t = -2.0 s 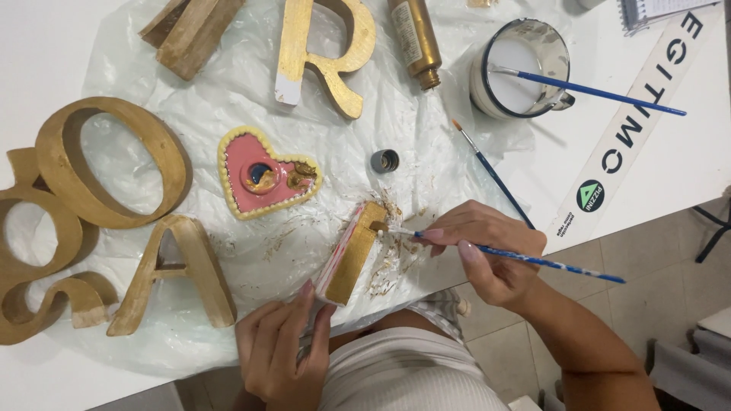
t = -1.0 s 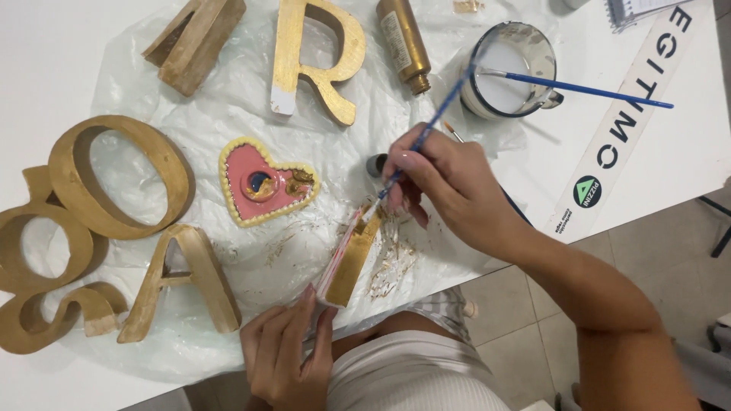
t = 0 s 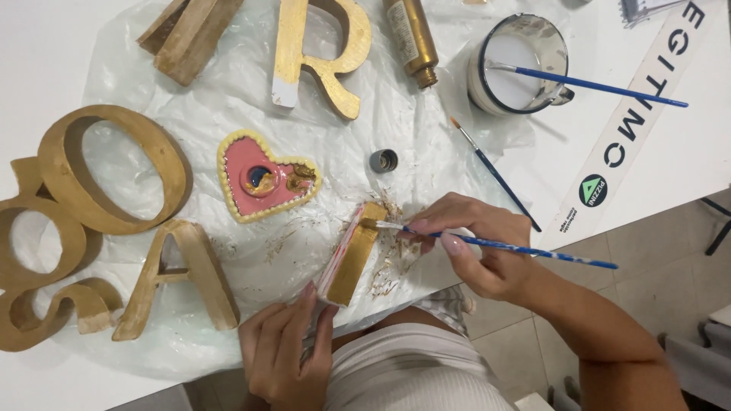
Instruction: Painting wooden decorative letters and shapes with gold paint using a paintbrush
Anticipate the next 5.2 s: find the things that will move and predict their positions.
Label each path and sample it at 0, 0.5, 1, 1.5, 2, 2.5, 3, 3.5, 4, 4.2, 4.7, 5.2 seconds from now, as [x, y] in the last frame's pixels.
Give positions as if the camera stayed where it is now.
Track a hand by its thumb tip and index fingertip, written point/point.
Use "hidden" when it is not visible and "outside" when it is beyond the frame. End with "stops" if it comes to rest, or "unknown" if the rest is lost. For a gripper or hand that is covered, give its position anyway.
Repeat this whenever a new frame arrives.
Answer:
paint-speckled blue paintbrush: [490, 244] [507, 230] [507, 218] [511, 212] [484, 253] [485, 280] [489, 298] [496, 319] [494, 337] [478, 340] [471, 343] [459, 215]
right hand: [445, 235]/[416, 225] [454, 223]/[426, 227] [453, 212]/[427, 216] [459, 206]/[434, 212] [438, 243]/[411, 243] [438, 267]/[412, 261] [440, 281]/[411, 275] [441, 297]/[412, 293] [433, 308]/[405, 308] [424, 315]/[395, 312] [423, 331]/[391, 318] [436, 237]/[411, 252]

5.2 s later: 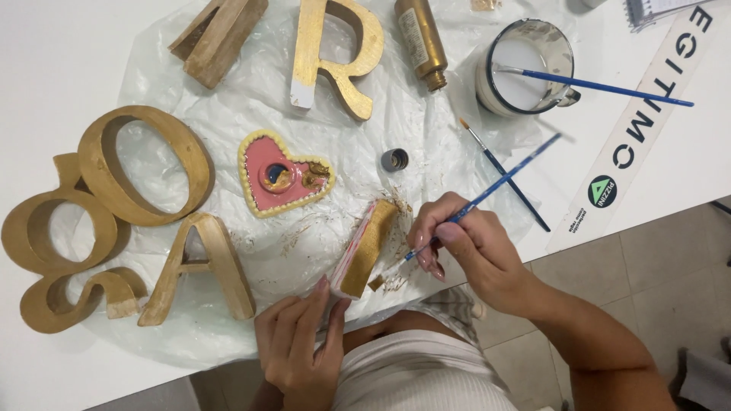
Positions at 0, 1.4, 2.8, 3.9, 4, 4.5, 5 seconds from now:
gold V-shaped wooden letter: [365, 249] [364, 250] [366, 250] [354, 263] [353, 259] [341, 257] [343, 251]
paint-speckled blue paintbrush: [466, 209] [481, 163] [560, 166] [513, 328] [497, 330] [459, 327] [479, 311]
left hand: [345, 293]/[325, 287] [346, 290]/[326, 286] [351, 295]/[328, 288] [340, 309]/[334, 279] [342, 308]/[336, 278] [335, 306]/[329, 278] [329, 309]/[336, 280]
right hand: [444, 229]/[419, 245] [451, 176]/[425, 193] [515, 166]/[483, 166] [516, 329]/[506, 323] [503, 333]/[498, 327] [458, 318]/[461, 328] [489, 325]/[497, 316]

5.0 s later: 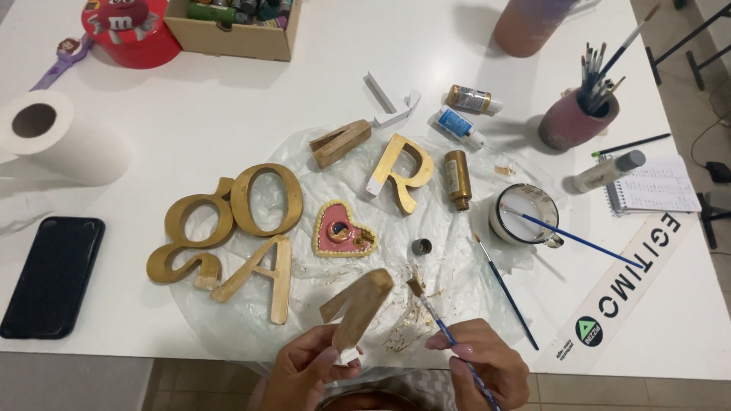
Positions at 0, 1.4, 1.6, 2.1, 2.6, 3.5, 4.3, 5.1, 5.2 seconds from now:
gold V-shaped wooden letter: [360, 307] [358, 284] [358, 282] [367, 285] [368, 299] [350, 304] [339, 290] stops
paint-speckled blue paintbrush: [455, 345] [410, 261] [430, 251] [504, 291] [521, 319] [430, 352] [407, 325] [388, 330] [388, 325]
left hand: [333, 350]/[345, 332] [335, 332]/[322, 310] [337, 329]/[330, 306] [345, 328]/[338, 306] [346, 335]/[338, 314] [349, 351]/[326, 326] [344, 340]/[321, 315] stops
right hand: [460, 359]/[466, 350] [394, 255]/[384, 252] [418, 246]/[408, 243] [512, 289]/[490, 287] [521, 321]/[505, 314] [425, 353]/[434, 351] [404, 346]/[411, 340] [383, 344]/[394, 337] [379, 342]/[392, 332]

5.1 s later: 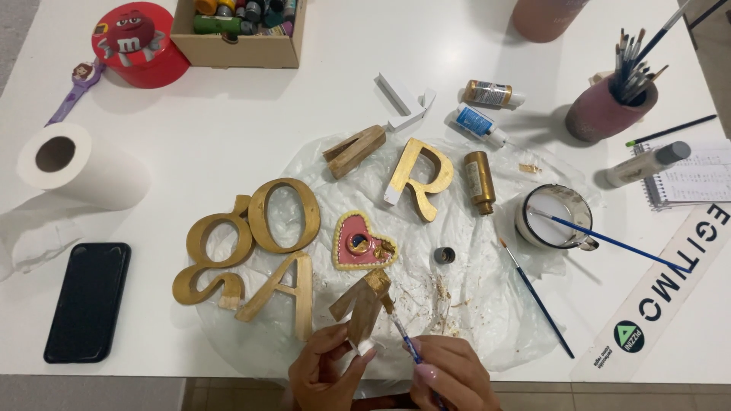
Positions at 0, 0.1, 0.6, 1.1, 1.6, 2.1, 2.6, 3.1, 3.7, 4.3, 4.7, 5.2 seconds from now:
gold V-shaped wooden letter: [361, 303] [360, 303] [370, 312] [368, 315] [369, 315] [372, 315] [373, 314] [372, 315] [375, 315] [375, 314] [370, 312] [371, 301]
paint-speckled blue paintbrush: [416, 355] [416, 349] [552, 328] [530, 287] [526, 281] [529, 283] [537, 290] [542, 299] [534, 284] [577, 333] [518, 399] [439, 380]
right hand: [412, 368]/[423, 363] [408, 366]/[420, 359] [525, 323]/[524, 327] [521, 290]/[503, 292] [515, 285]/[497, 287] [516, 288]/[495, 288] [522, 293]/[502, 295] [524, 303]/[506, 304] [520, 293]/[501, 294] [537, 328]/[527, 321] [516, 405]/[509, 391] [428, 380]/[439, 377]

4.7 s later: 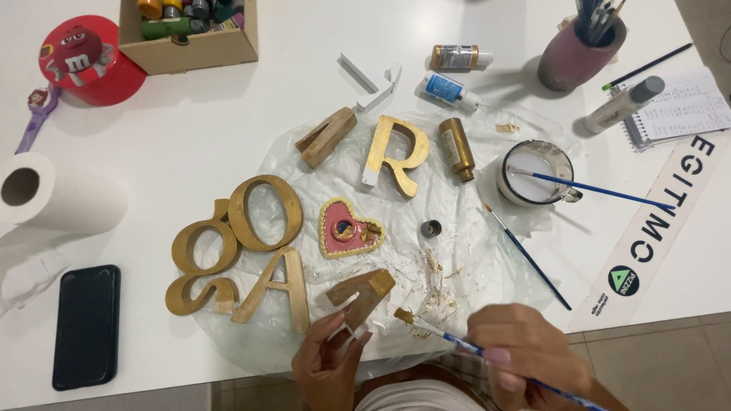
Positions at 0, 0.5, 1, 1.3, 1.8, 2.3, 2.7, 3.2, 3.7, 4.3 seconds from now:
paint-speckled blue paintbrush: [500, 361] [428, 353] [420, 360] [426, 344] [424, 347] [430, 357] [451, 277] [452, 269] [448, 276] [503, 289]
left hand: [367, 337]/[344, 320] [377, 336]/[351, 318] [376, 337]/[350, 319] [379, 337]/[352, 320] [378, 338]/[352, 320] [377, 338]/[352, 320] [377, 345]/[355, 323] stops
right hand: [499, 367]/[491, 355] [419, 355]/[426, 350] [425, 369]/[427, 363] [423, 352]/[424, 341] [419, 350]/[420, 341] [433, 354]/[432, 355] [451, 274]/[442, 280] [450, 267]/[442, 273] [444, 268]/[445, 284] [488, 282]/[467, 284]

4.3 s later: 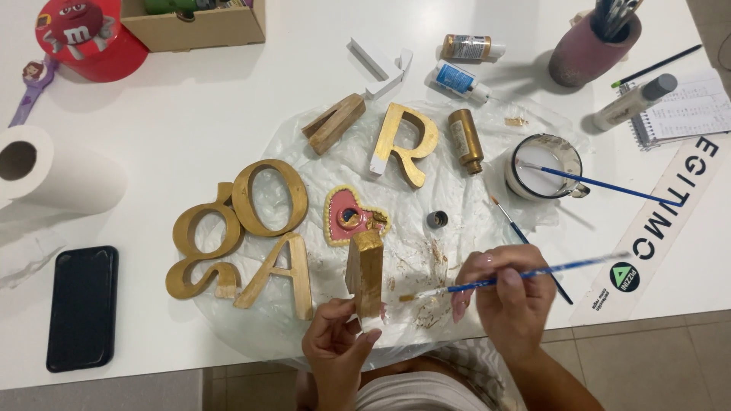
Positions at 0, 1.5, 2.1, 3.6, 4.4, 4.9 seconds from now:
gold V-shaped wooden letter: [365, 273] [381, 278] stops
paint-speckled blue paintbrush: [514, 276] [501, 285] [548, 256] [493, 323] [524, 309] [480, 361]
right hand: [499, 269]/[477, 271] [430, 286]/[421, 288] [448, 267]/[433, 270] [425, 297]/[417, 302] [431, 285]/[425, 289] [415, 323]/[411, 323]

